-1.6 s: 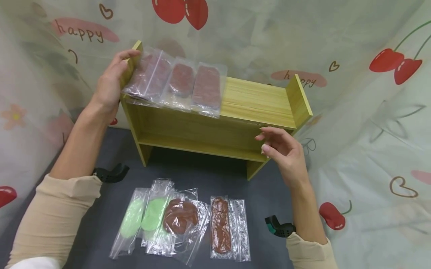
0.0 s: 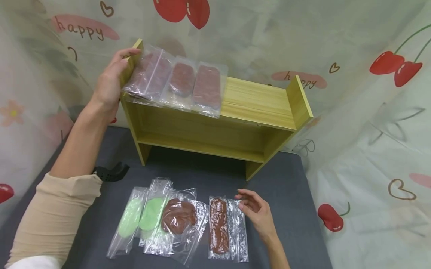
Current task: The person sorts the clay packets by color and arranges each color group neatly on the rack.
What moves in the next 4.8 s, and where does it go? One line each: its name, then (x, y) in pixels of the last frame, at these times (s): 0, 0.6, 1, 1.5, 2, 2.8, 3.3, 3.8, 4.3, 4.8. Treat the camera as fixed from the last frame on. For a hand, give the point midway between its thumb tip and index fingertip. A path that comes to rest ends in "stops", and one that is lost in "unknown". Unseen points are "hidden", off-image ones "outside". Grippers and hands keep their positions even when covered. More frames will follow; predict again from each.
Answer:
right hand: (238, 196) (233, 210) (228, 216) (225, 221) (217, 224) (216, 222) (218, 217) (222, 210) (225, 211) (229, 213)

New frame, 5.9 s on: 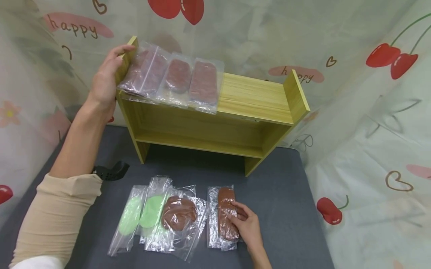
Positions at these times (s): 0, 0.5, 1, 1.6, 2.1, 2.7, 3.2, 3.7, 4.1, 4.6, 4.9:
oblong brown clay packet: (226, 214) (231, 203) (239, 191) (251, 174) (256, 149) (264, 109) (250, 92) (242, 86) (239, 90) stops
right hand: (230, 205) (234, 195) (243, 184) (257, 167) (261, 144) (269, 104) (256, 85) (249, 81) (244, 88) (248, 89) (252, 94)

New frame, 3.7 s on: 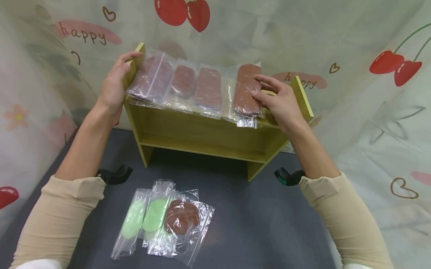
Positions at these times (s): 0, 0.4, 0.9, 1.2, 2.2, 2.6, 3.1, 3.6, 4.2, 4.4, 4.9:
right hand: (252, 87) (248, 93) (252, 94) (256, 100) (240, 157) (227, 174) (213, 192) (204, 198) (194, 204) (190, 206) (190, 206)

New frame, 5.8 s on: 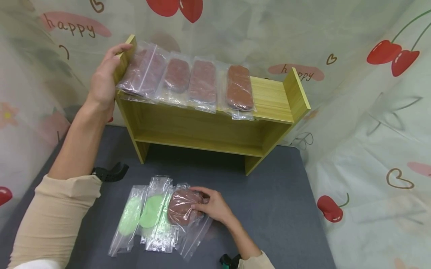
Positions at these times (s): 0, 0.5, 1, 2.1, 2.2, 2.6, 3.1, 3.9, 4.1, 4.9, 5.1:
round brown clay packet: (186, 208) (194, 198) (206, 188) (250, 159) (255, 152) (268, 123) (270, 90) (264, 83) (263, 84) (262, 89) (262, 89)
right hand: (192, 195) (201, 186) (215, 178) (262, 146) (268, 140) (284, 110) (287, 80) (276, 72) (274, 75) (287, 72) (293, 77)

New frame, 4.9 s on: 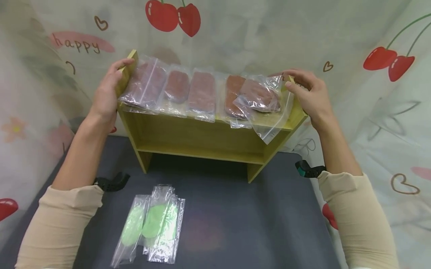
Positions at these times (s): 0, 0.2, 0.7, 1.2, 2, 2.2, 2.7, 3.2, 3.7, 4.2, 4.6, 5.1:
left hand: (131, 68) (131, 68) (129, 67) (115, 84) (123, 148) (121, 156) (127, 189) (128, 206) (131, 214) (136, 217) (140, 220) (143, 219)
right hand: (283, 80) (289, 85) (292, 95) (294, 97) (295, 100) stops

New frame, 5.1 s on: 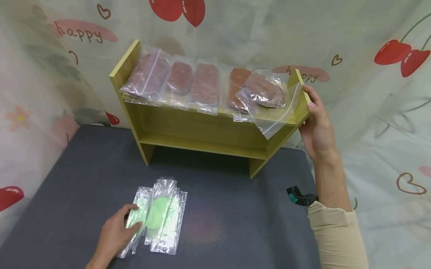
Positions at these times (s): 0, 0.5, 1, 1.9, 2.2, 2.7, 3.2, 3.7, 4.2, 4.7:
oblong green clay packet: (137, 218) (137, 211) (139, 199) (155, 183) (159, 173) (161, 157) (159, 143) (162, 135) stops
left hand: (144, 212) (140, 206) (142, 200) (153, 188) (156, 179) (158, 162) (158, 148) (160, 138) (159, 139) (159, 146)

